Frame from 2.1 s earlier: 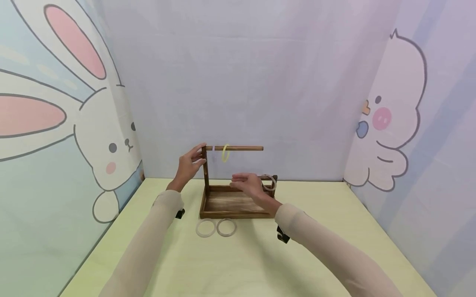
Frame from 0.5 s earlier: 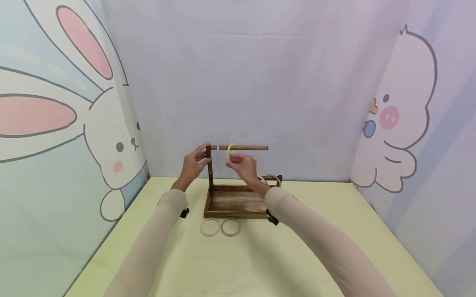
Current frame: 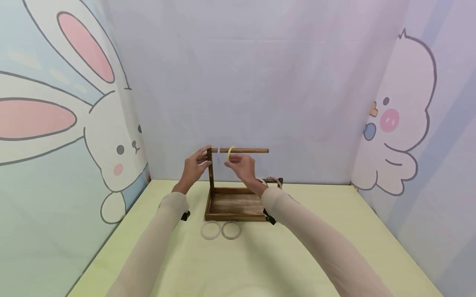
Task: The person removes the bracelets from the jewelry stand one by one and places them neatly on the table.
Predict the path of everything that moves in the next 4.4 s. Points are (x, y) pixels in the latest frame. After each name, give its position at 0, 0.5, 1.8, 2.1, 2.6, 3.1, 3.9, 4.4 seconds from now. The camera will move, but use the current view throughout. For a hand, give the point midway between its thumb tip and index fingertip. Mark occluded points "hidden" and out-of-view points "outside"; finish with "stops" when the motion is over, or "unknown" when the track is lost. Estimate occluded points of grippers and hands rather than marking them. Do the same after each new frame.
yellow bangle bracelet: (231, 155) (230, 155) (237, 156) (241, 156) (247, 156) (256, 157) (264, 157) (269, 157)
right hand: (225, 160) (225, 161) (240, 160) (245, 161) (250, 161) (259, 160) (269, 160) (274, 159)

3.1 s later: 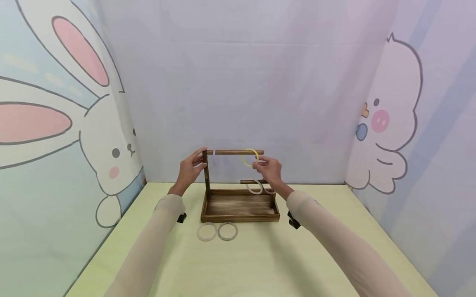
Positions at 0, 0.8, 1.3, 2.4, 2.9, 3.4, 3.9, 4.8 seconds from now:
yellow bangle bracelet: (251, 158) (259, 158) (264, 158) (264, 165) (264, 168) (260, 171) (256, 179) (250, 206)
right hand: (254, 161) (264, 161) (269, 160) (271, 166) (271, 169) (267, 172) (263, 180) (259, 207)

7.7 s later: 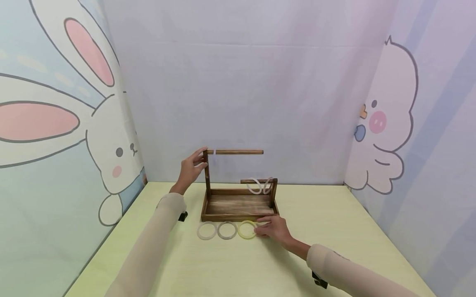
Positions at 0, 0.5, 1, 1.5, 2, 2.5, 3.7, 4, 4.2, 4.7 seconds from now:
right hand: (256, 229) (257, 228) (256, 225) (252, 221) (247, 214) (240, 206) (228, 189) (225, 187) (222, 185) (219, 181)

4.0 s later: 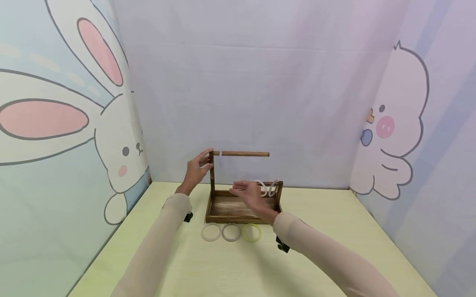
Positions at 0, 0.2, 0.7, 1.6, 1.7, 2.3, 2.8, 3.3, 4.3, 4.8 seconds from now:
lavender bangle bracelet: (221, 159) (221, 159) (221, 159) (221, 159) (221, 159) (221, 159) (220, 160) (222, 160) (229, 159) (235, 160)
right hand: (231, 188) (229, 186) (225, 182) (222, 169) (221, 168) (219, 164) (217, 161) (220, 159) (230, 159) (235, 160)

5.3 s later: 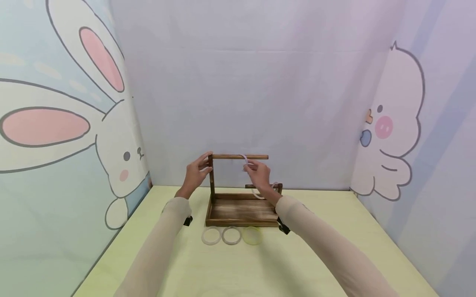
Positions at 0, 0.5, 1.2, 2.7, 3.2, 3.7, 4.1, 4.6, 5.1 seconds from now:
lavender bangle bracelet: (244, 163) (253, 164) (263, 164) (275, 167) (276, 169) (279, 174) (281, 177) (280, 182) (279, 192)
right hand: (244, 163) (254, 164) (263, 164) (282, 167) (285, 170) (288, 175) (290, 178) (290, 184) (289, 193)

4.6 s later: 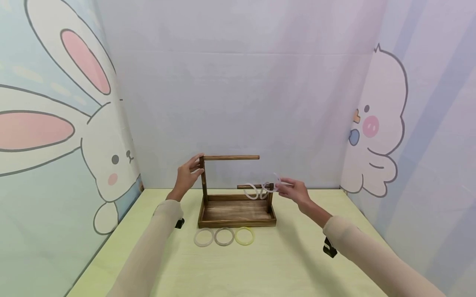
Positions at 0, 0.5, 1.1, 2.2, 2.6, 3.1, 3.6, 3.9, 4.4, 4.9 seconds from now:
lavender bangle bracelet: (271, 182) (270, 192) (266, 208) (264, 231) stops
right hand: (280, 184) (280, 193) (276, 210) (273, 233) (274, 234) (275, 234) (276, 235) (277, 235) (277, 228) (271, 218)

